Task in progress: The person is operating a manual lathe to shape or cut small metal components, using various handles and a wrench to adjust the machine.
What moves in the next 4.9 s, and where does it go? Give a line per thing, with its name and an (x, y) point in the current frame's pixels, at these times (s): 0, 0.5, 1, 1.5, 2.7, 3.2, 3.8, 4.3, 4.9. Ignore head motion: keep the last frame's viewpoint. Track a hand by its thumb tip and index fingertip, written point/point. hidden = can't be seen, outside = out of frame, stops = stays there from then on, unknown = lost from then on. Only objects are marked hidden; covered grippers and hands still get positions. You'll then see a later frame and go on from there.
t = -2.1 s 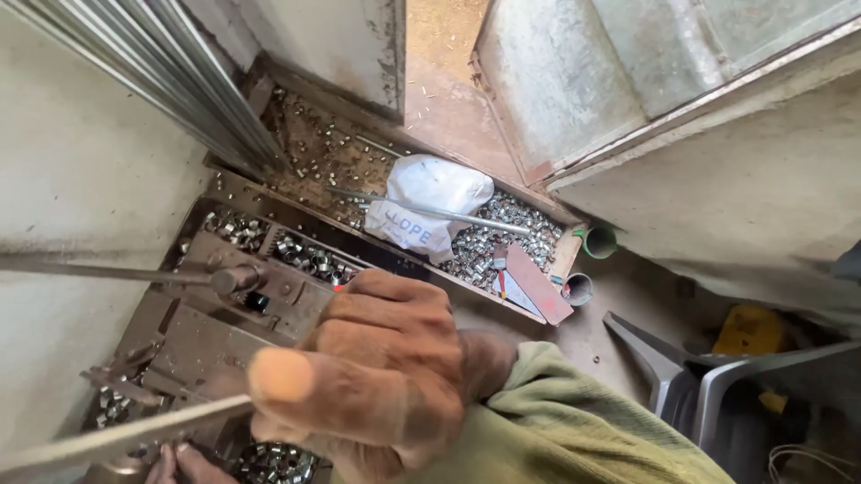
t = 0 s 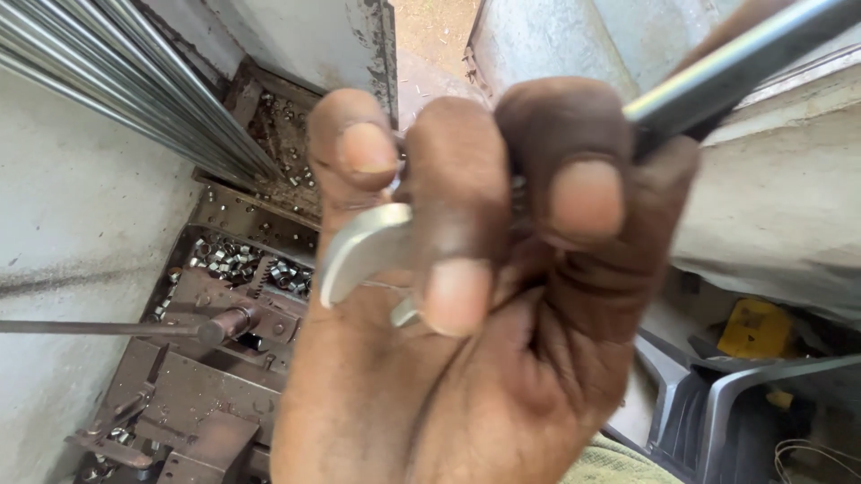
silver open-ended wrench: hidden (388, 162) (412, 296) (364, 366) (365, 404) (361, 406) (362, 401) (361, 402) (347, 422)
left hand: (398, 156)/(389, 183) (375, 227)/(347, 235) (284, 433)/(268, 434) (303, 420)/(290, 422) (303, 430)/(285, 432) (306, 425)/(291, 422) (306, 420)/(290, 421) (308, 411)/(304, 417) (310, 426)/(286, 395)

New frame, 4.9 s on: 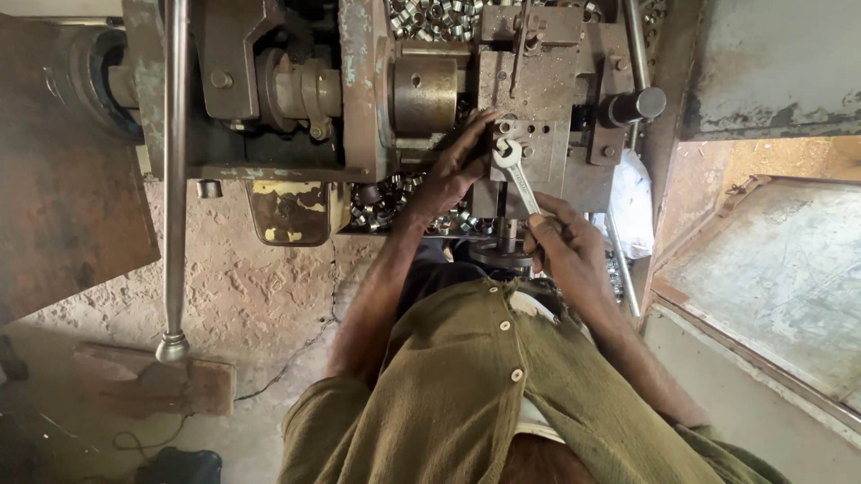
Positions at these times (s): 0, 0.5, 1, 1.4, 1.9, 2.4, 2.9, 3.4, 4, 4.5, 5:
silver open-ended wrench: (531, 207) (540, 196) (528, 206) (522, 199) (486, 198) (464, 195) (471, 199) (529, 192) (533, 195) (532, 189) (528, 187)
tool post clamping bolt: (504, 148) (503, 143) (504, 146) (503, 139) (502, 130) (511, 132) (508, 136) (508, 136) (509, 137) (507, 133) (509, 123)
right hand: (537, 222)/(535, 198) (547, 209)/(543, 189) (537, 219)/(535, 197) (515, 209)/(496, 205) (465, 201)/(481, 230) (427, 193)/(444, 217) (441, 189)/(448, 220) (530, 192)/(518, 224) (533, 184)/(520, 220) (519, 195)/(535, 230) (514, 229)/(536, 219)

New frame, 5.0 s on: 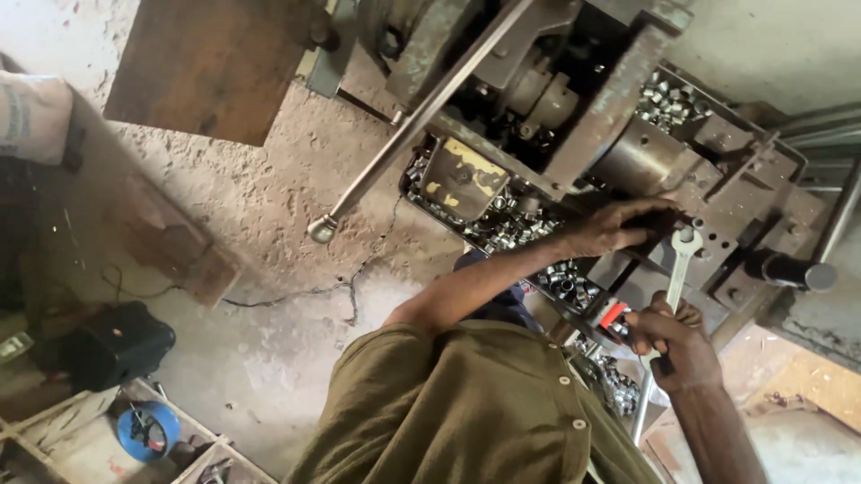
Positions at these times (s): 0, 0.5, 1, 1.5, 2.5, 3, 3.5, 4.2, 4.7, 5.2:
silver open-ended wrench: (671, 296) (643, 298) (655, 289) (649, 295) (619, 315) (621, 305) (629, 308) (827, 375) (783, 355) (759, 371)
tool post clamping bolt: (686, 235) (689, 233) (700, 212) (689, 201) (698, 228) stops
left hand: (653, 241)/(676, 204) (653, 235)/(676, 196) (678, 232)/(700, 189) (499, 265)/(499, 247) (244, 309)/(242, 316) unknown
right hand: (632, 321)/(660, 325) (615, 304)/(639, 311) (688, 257)/(658, 277) (670, 247)/(638, 265) (635, 272)/(616, 284) (639, 268)/(620, 282) (644, 270)/(625, 285) (839, 351)/(820, 340) (717, 346)/(713, 334) (684, 350)/(689, 345)

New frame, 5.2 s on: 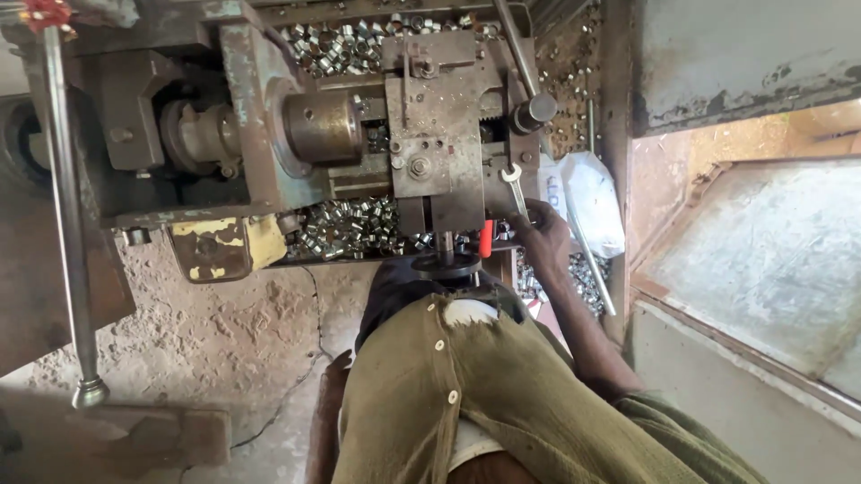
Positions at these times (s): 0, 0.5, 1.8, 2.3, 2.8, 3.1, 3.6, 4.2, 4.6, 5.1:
silver open-ended wrench: (522, 212) (518, 220) (485, 235) stops
long steel lever with ball end: (67, 208) (67, 208) (73, 190) (91, 228) (85, 200) (65, 186) (33, 189) (37, 199) (46, 194) (102, 213)
steel feed lever with round hub: (513, 35) (513, 35) hidden (533, 12) (668, 74) (640, 120) (546, 173) (530, 191) (511, 163) (495, 114)
left hand: (358, 365)/(351, 345) (354, 354)/(350, 337) (80, 297)/(94, 311) (113, 342)/(109, 353) (109, 308)/(99, 319) (79, 294)/(79, 310) (98, 336)/(54, 324) (93, 343)/(81, 332) (106, 341)/(83, 322) outside/(17, 403)
right hand: (519, 215)/(525, 204) (516, 221)/(513, 230) unknown

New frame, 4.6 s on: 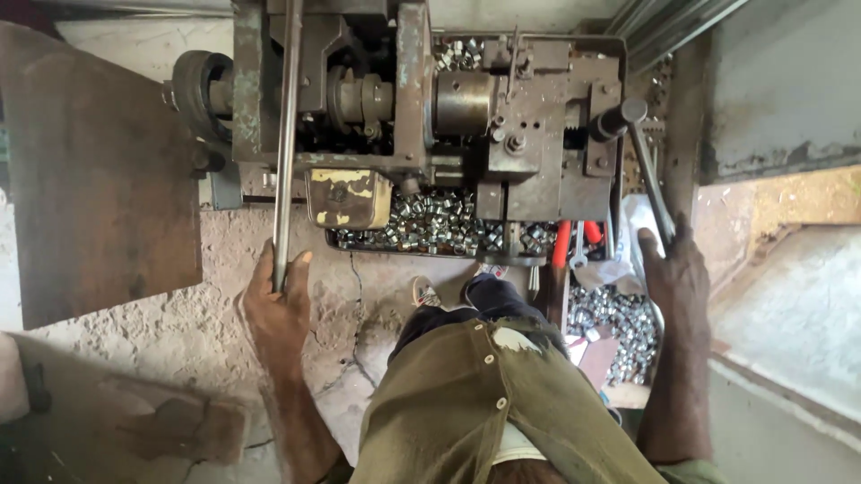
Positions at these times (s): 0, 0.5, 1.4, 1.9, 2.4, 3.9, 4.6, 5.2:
long steel lever with ball end: (288, 134) (316, 159) (306, 154) (301, 142) (298, 148) (302, 160) (304, 161) (299, 181)
steel feed lever with round hub: (651, 181) (644, 138) (656, 180) (678, 247) (681, 258) (677, 241) stops
left hand: (300, 257)/(277, 242) (192, 370)/(196, 302) (328, 253)/(276, 232) (316, 247)/(308, 239) (316, 249)/(301, 228) (319, 251)/(309, 238) (323, 252)/(309, 240) (322, 259)/(306, 246)
right hand: (646, 232)/(684, 219) (622, 133)/(655, 89) (627, 149)/(661, 109) (636, 151)/(672, 112) (637, 159)/(674, 119) (631, 150)/(668, 108) (631, 150)/(665, 109) (627, 142)/(657, 100)

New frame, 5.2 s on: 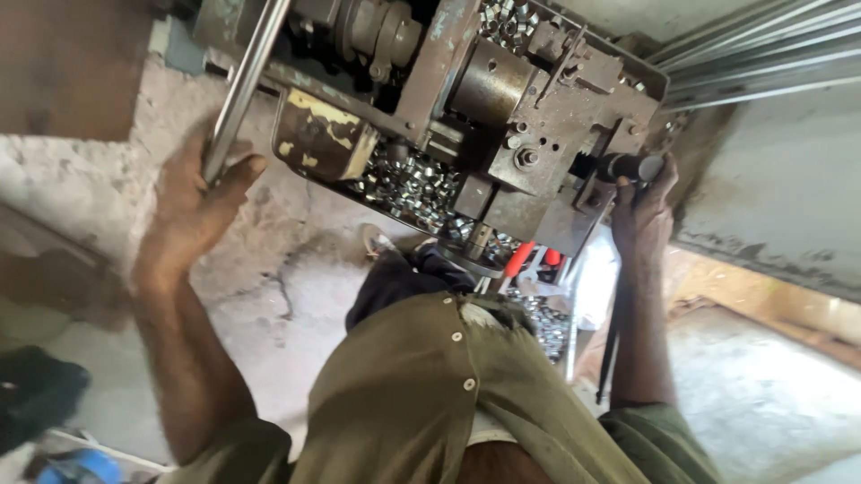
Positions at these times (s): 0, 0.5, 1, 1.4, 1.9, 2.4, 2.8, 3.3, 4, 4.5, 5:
long steel lever with ball end: (256, 60) (247, 86) (246, 94) (285, 47) (297, 56) (290, 49) (287, 54) (290, 59) (287, 57) (288, 56) (289, 48)
steel feed lever with round hub: (620, 293) (625, 281) (628, 282) (638, 274) (643, 273) (636, 267) (635, 265) (635, 267) (632, 267) (631, 267) (630, 283)
left hand: (253, 166)/(240, 141) (62, 209)/(20, 117) (76, 203)/(47, 112) (269, 161)/(261, 134) (278, 161)/(283, 154) (279, 167)/(273, 169) (275, 169)/(272, 168) (274, 169)/(272, 172) (272, 170)/(274, 175) (270, 168)/(273, 172) (279, 164)/(283, 162)
right hand: (624, 180)/(673, 152) (627, 174)/(672, 147) (629, 174)/(673, 148) (622, 177)/(678, 147) (621, 184)/(661, 154) (626, 185)/(651, 164) (624, 186)/(649, 161) (626, 186)/(653, 161) (621, 186)/(646, 163) (622, 188)/(645, 163) (628, 196)/(652, 174)

